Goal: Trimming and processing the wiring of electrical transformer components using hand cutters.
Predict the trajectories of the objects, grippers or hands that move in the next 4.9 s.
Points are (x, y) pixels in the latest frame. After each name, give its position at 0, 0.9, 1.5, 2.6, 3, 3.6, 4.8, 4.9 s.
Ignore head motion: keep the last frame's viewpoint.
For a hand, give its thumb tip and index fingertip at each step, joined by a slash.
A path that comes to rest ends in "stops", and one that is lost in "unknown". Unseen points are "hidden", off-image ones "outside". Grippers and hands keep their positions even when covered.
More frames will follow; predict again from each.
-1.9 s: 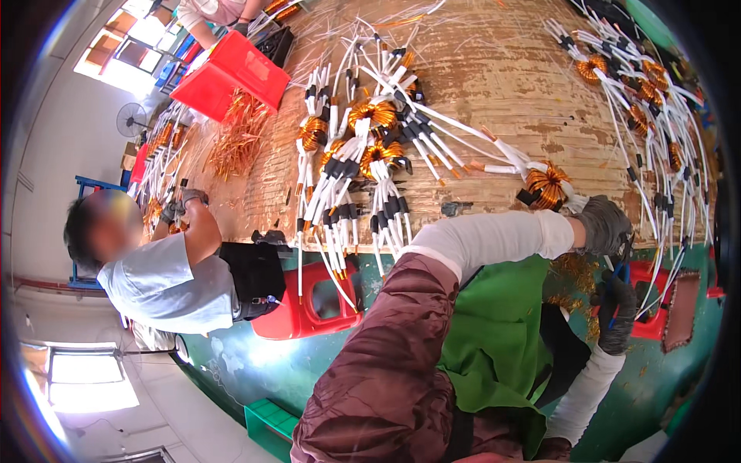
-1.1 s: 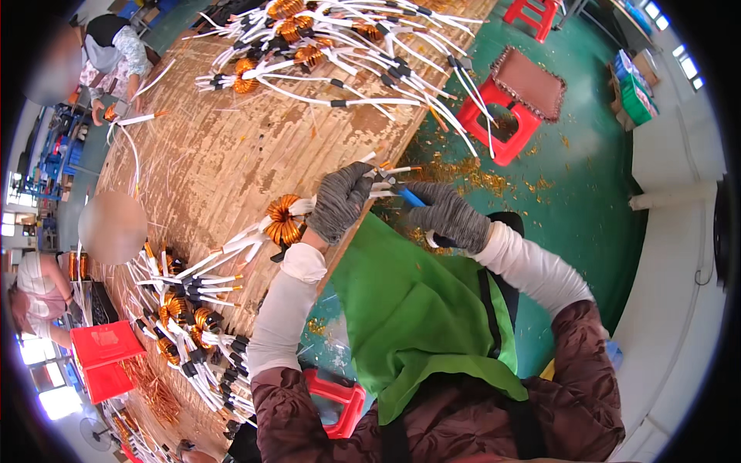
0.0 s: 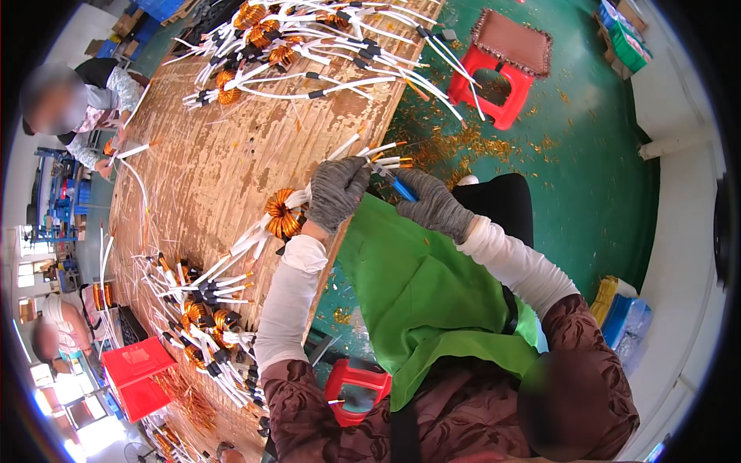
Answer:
blue-handled wire cutters: (399, 186) (408, 191) (433, 155) (382, 156) (383, 158) (433, 149) (395, 162) (394, 156)
left hand: (368, 170)/(368, 164) (394, 180)/(372, 166) (363, 158)/(358, 156) (337, 155)/(342, 156) (346, 159)/(351, 157) (377, 161)/(366, 164) (344, 159)/(353, 155) (334, 165)/(354, 154)
right hand: (402, 207)/(393, 177) (411, 204)/(403, 178) (435, 182)/(432, 145) (394, 171)/(371, 143) (393, 172)/(383, 154) (424, 163)/(416, 147) (400, 171)/(376, 136) (401, 164)/(373, 131)

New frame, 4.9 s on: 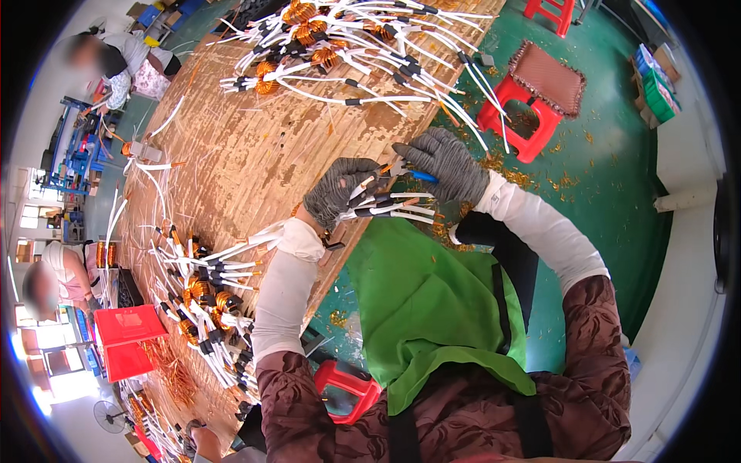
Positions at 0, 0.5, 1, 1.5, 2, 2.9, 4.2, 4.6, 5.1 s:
blue-handled wire cutters: (417, 174) (421, 192) (501, 175) (460, 235) (424, 196) (424, 199) (428, 217) (496, 207) (427, 197)
copper coil with white leads: (300, 216) (307, 220) (295, 202) (302, 200) stops
left hand: (361, 174)/(379, 165) (407, 183)/(397, 177) (322, 117)/(323, 124) (399, 174)/(399, 162) (400, 167)/(406, 157) (405, 170)/(403, 163) (429, 210)/(410, 192) (427, 198)/(412, 184) (407, 158)/(404, 153)
right hand: (423, 182)/(401, 147) (428, 217)/(409, 197) (501, 181)/(495, 171) (455, 245)/(453, 225) (427, 212)/(433, 178) (427, 217)/(422, 189) (420, 240)/(426, 216) (491, 206)/(493, 197) (421, 209)/(434, 184)

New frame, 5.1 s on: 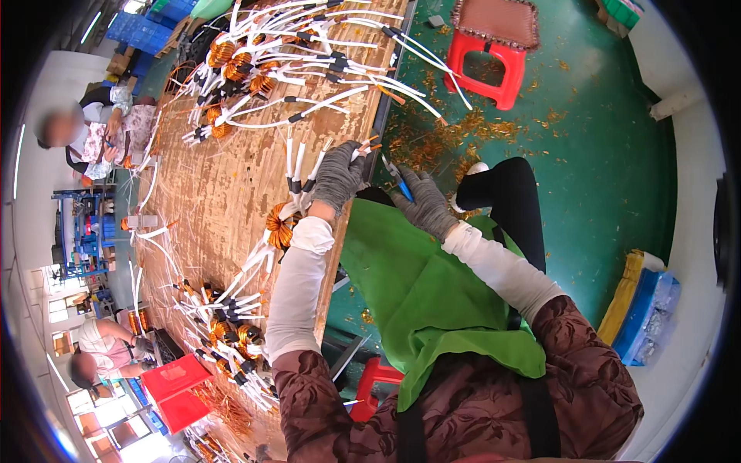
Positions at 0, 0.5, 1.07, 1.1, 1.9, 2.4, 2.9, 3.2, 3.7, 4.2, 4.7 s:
blue-handled wire cutters: (401, 183) (391, 172) (405, 165) (406, 165) (429, 173) (391, 167) (388, 171) (395, 160) (410, 188) (472, 227) (473, 228)
left hand: (365, 153)/(362, 148) (371, 153)/(368, 148) (374, 162)/(378, 163) (376, 163)/(380, 163) (381, 169)/(374, 152) (361, 155)/(361, 143) (360, 150)/(362, 147) (369, 157)/(370, 156) (401, 167)/(391, 167) (409, 207)/(404, 169) (279, 255)/(271, 241)
right hand: (397, 197)/(404, 167) (394, 179)/(397, 152) (413, 169)/(396, 140) (413, 171)/(398, 142) (419, 188)/(421, 172) (392, 179)/(393, 153) (386, 188)/(383, 180) (404, 164)/(388, 132) (410, 195)/(408, 194) (466, 210)/(464, 206) (465, 213)/(464, 214)

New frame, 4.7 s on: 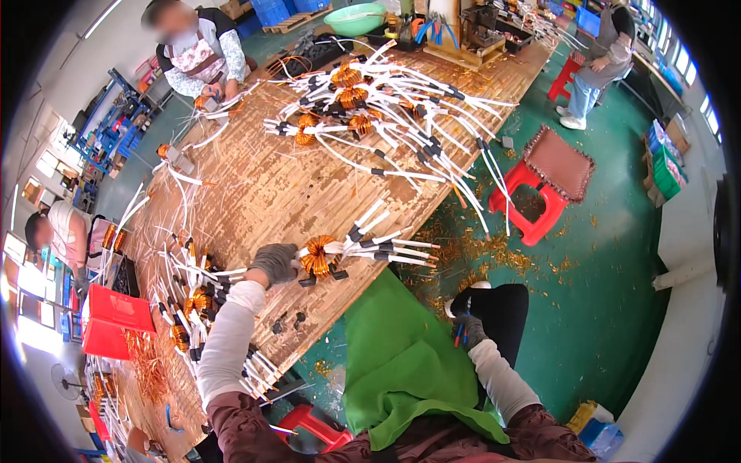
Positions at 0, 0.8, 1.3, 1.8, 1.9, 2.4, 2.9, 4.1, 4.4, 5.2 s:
blue-handled wire cutters: (461, 331) (464, 333) (462, 334) (461, 329) (460, 327) (459, 328) (470, 306) (443, 266) (443, 263) (451, 256)
copper coil with white leads: (318, 256) (336, 83) (316, 103) stops
copper coil with white leads: (197, 301) (197, 301) (197, 301) (197, 301) (199, 301) (286, 253) (338, 239) (343, 228) (343, 228) (350, 229)
left hand: (295, 270)/(294, 254) (312, 102)/(314, 82) (330, 144)/(322, 128) (210, 352)/(206, 345) (216, 348)/(209, 346) (298, 261)/(303, 269) (374, 269)/(381, 278) (428, 232)/(428, 226) (428, 234)/(426, 228) (440, 236)/(435, 238)
right hand: (460, 316)/(459, 317) (463, 318)/(462, 319) (466, 313)/(462, 317) (461, 311)/(457, 314) (460, 311)/(456, 313) (461, 312)/(459, 314) (463, 313)/(465, 302) (439, 285)/(450, 255) (442, 279)/(451, 250) (449, 268)/(454, 238)

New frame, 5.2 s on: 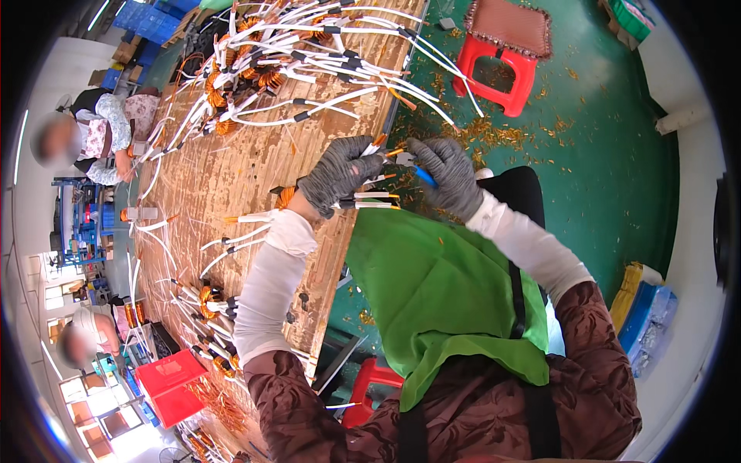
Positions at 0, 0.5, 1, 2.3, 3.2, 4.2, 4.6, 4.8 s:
blue-handled wire cutters: (418, 170) (460, 171) (433, 176) (416, 176) (464, 177) (422, 186) (420, 195) (418, 182)
copper coil with white leads: (289, 200) (292, 207) (291, 206) (288, 211) stops
left hand: (390, 157)/(389, 160) (411, 169)/(387, 159) (380, 168)/(387, 164) (376, 177)/(377, 182) (388, 182)/(387, 174) (393, 185)/(392, 179) (382, 190)/(385, 190) (383, 191)/(387, 195)
right hand: (424, 184)/(411, 150) (448, 193)/(446, 167) (443, 194)/(431, 155) (419, 181)/(405, 152) (464, 198)/(456, 166) (431, 196)/(411, 162) (430, 202)/(410, 170) (426, 182)/(404, 155)

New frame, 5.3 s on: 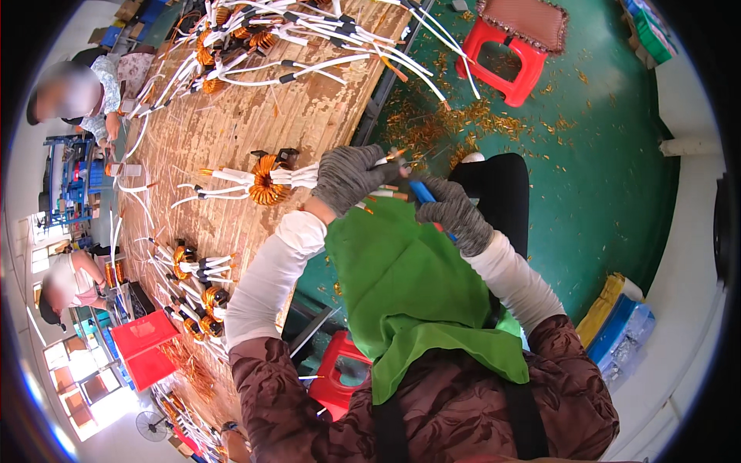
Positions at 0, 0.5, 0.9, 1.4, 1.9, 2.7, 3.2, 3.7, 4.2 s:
blue-handled wire cutters: (421, 191) (474, 190) (454, 195) (405, 175) (387, 155) (398, 178) (456, 160) (419, 164) (413, 159)
copper coil with white leads: (269, 181) (269, 183) (270, 181) (271, 167) (271, 163) (279, 160) (285, 159) stops
left hand: (408, 174)/(388, 166) (249, 146)/(247, 134) (357, 192)/(351, 162) (352, 149)/(365, 130) (358, 141)/(363, 122) (375, 145)/(370, 142) (383, 146)/(372, 138) (369, 141)/(371, 126) (373, 144)/(379, 135)
right hand: (423, 213)/(408, 178) (469, 202)/(464, 183) (449, 209)/(447, 189) (410, 190)/(409, 154) (395, 168)/(396, 129) (399, 194)/(389, 168) (443, 174)/(445, 149) (426, 184)/(418, 140) (421, 174)/(409, 132)

